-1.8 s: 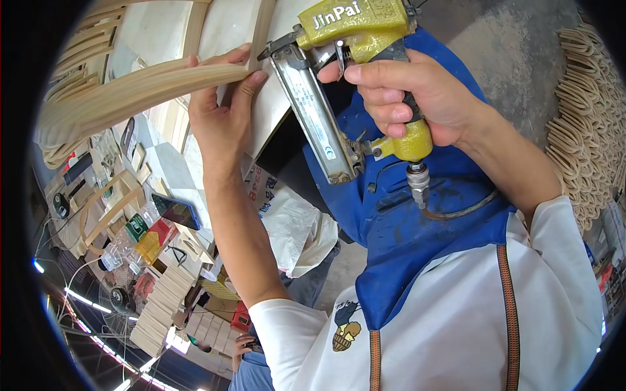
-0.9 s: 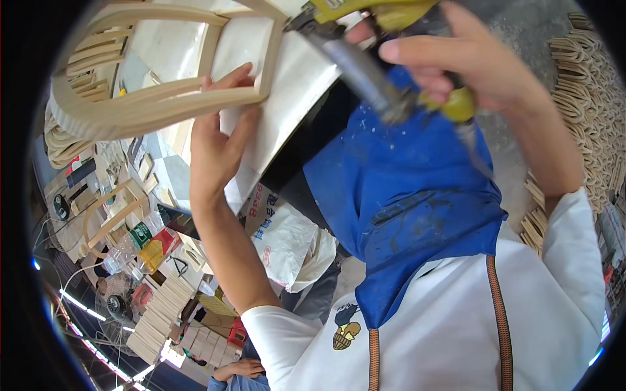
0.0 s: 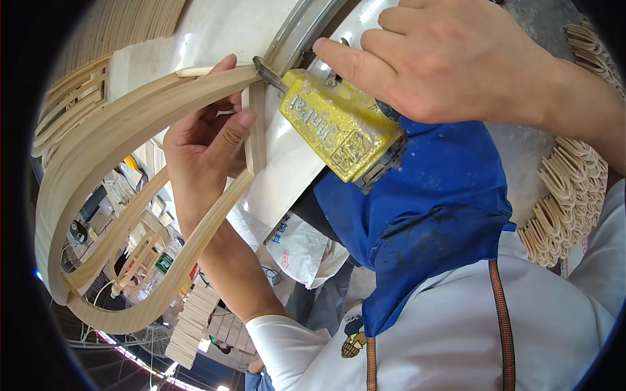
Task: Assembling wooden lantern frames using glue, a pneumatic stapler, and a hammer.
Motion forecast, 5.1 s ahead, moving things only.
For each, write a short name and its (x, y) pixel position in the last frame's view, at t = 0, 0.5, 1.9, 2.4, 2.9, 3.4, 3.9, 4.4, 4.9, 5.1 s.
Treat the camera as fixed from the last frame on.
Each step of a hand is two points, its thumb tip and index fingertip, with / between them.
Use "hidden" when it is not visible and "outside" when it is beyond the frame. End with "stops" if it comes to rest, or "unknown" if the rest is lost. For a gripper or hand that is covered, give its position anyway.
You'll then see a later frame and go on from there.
arched wooden lantern frame: (147, 186) (148, 189) (152, 185) (150, 186) (150, 189) (145, 193) (141, 193) (162, 172) (207, 137) (206, 186)
yellow pneumatic stapler: (342, 98) (345, 101) (351, 132) (355, 127) (357, 124) (357, 121) (362, 85) outside outside outside
left hand: (254, 115)/(229, 64) (253, 117)/(232, 69) (250, 120)/(229, 77) (249, 117)/(233, 75) (249, 115)/(233, 73) (252, 118)/(236, 74) (251, 114)/(236, 72) (189, 163)/(181, 119) (277, 235)/(262, 209) (259, 258)/(239, 228)
right hand: (375, 52)/(351, 34) (374, 56)/(345, 47) (408, 61)/(386, 52) (397, 55)/(378, 48) (372, 64)/(353, 62) (367, 62)/(389, 66) (375, 35)/(377, 30) outside (222, 110)/(218, 78) (254, 179)/(248, 142)

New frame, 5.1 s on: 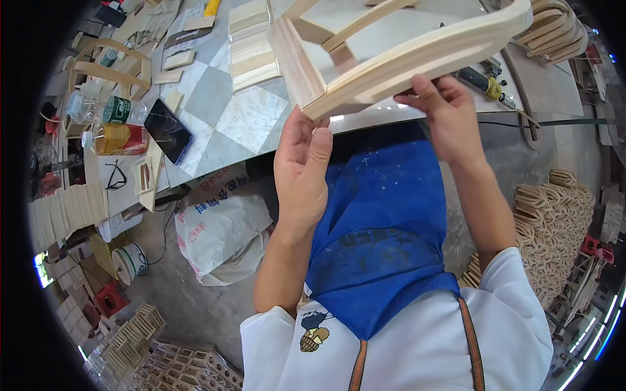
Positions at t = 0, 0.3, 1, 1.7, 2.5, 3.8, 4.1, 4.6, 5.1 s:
arched wooden lantern frame: (386, 59) (365, 54) outside (365, 14) (365, 38) (290, 190) (290, 196) (260, 190) (347, 167)
left hand: (319, 129)/(316, 104) (308, 140)/(307, 102) (401, 71)/(412, 36) (407, 107)/(422, 60) (394, 112)/(343, 65) (276, 276)/(241, 230) (281, 268)/(250, 233) (250, 238)/(233, 218) (313, 183)/(316, 159)
right hand: (413, 80)/(401, 73) (386, 110)/(367, 103) (414, 93)/(418, 62) (410, 103)/(414, 78) (409, 128)/(409, 115) (357, 189)/(365, 191) (360, 201)/(350, 195) (345, 198)/(351, 196) unknown

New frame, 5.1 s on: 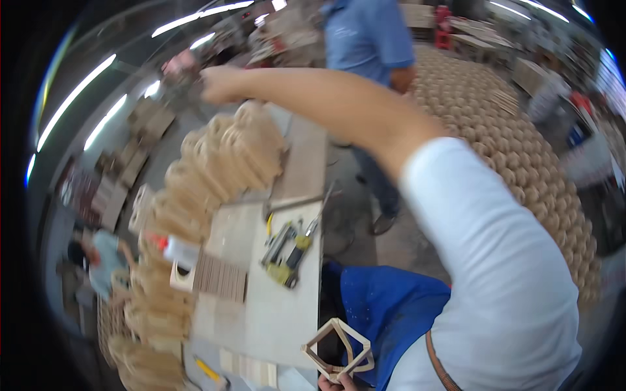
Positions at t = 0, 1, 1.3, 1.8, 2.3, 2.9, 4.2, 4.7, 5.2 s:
arched wooden lantern frame: (338, 350) (335, 334) (334, 334) (338, 328) (344, 328) (343, 342) (314, 363) (282, 344) (279, 338)
left hand: (340, 370)/(329, 364) (333, 351)/(322, 347) (335, 352)/(325, 352) (353, 346)/(337, 346) (358, 348)/(342, 347) (363, 359)/(342, 362) (342, 372)/(319, 390) (313, 350)/(282, 367) (317, 350)/(281, 361)
right hand: (215, 103)/(217, 98) (242, 68)/(239, 62) (242, 98)/(242, 95) (366, 234)/(369, 229) (444, 258)/(446, 255) (454, 252)/(455, 249) (310, 302)/(318, 301) (211, 242)/(207, 268) (181, 230)/(171, 243)

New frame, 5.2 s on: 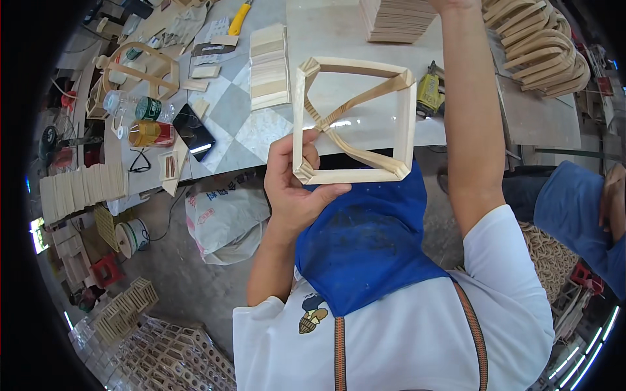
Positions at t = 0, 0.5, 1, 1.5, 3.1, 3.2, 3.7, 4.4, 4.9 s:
arched wooden lantern frame: (353, 120) (355, 126) (381, 124) (385, 138) (381, 144) (381, 145) (374, 146) (366, 146) (357, 143)
white glue bottle with red nozzle: outside outside (498, 160) (490, 184) (509, 116) (512, 109) (520, 106) (528, 126) (537, 143)
left hand: (351, 185)/(311, 130) (345, 191)/(289, 120) (371, 194)/(324, 111) (374, 210)/(333, 117) (363, 214)/(323, 125) (362, 213)/(322, 125) (357, 213)/(310, 124) (350, 208)/(297, 117) (341, 206)/(291, 120)
right hand: outside outside (486, 227)/(496, 88) (465, 262)/(484, 127) (480, 133)/(506, 87) (483, 124)/(507, 86) (489, 123)/(513, 91) (501, 139)/(524, 112) (511, 154)/(534, 129)

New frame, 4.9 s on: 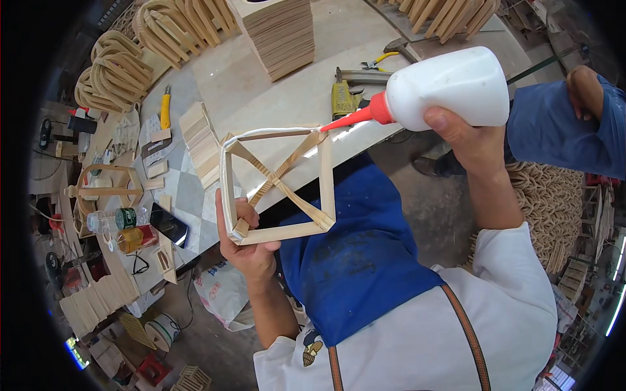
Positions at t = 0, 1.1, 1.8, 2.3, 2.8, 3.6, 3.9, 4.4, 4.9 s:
arched wooden lantern frame: (278, 184) (272, 178) (277, 173) (296, 166) (303, 168) (235, 174) (239, 172) (254, 156) (260, 157)
white glue bottle with red nozzle: (440, 91) (453, 157) (446, 181) (437, 176) (440, 118) (368, 32) (353, 29) stops
square plywood panel with round hole: outside outside outside outside outside outside outside outside (216, 158)
left hand: (282, 246)/(221, 189) (269, 231)/(249, 209) (282, 228)/(226, 183) (309, 231)/(238, 177) (313, 233)/(243, 180) (249, 231)/(193, 206) (256, 220)/(196, 195) (287, 203)/(218, 181) (289, 205)/(222, 180)
right hand: (418, 120)/(433, 78) (419, 197)/(438, 119) (414, 243)/(422, 145) (433, 193)/(417, 109) (447, 125)/(416, 81) (372, 31)/(360, 27) (308, 13)/(299, 10) outside (302, 169)/(262, 164)

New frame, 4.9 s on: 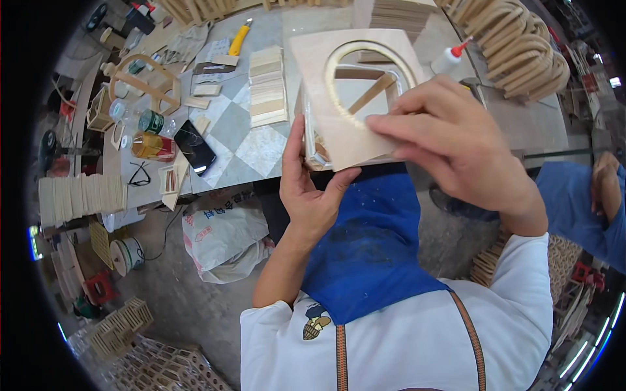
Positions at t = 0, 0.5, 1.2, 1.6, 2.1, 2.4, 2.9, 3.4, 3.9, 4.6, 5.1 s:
arched wooden lantern frame: (352, 117) (355, 124) (341, 125) (318, 119) (330, 117) (327, 120) (330, 113) (331, 110) stops
square plywood panel with round hole: (360, 90) (348, 100) (335, 111) (307, 107) (309, 110) (296, 104) (307, 90) (316, 91) stops
left hand: (357, 172)/(302, 121) (357, 172)/(300, 123) (340, 169)/(274, 125) (299, 167)/(248, 123) (269, 165)/(234, 118) (249, 137)/(241, 87) (288, 144)/(245, 113) (289, 143)/(274, 120) (292, 141)/(265, 115) (293, 143)/(251, 114) (276, 145)/(254, 115)

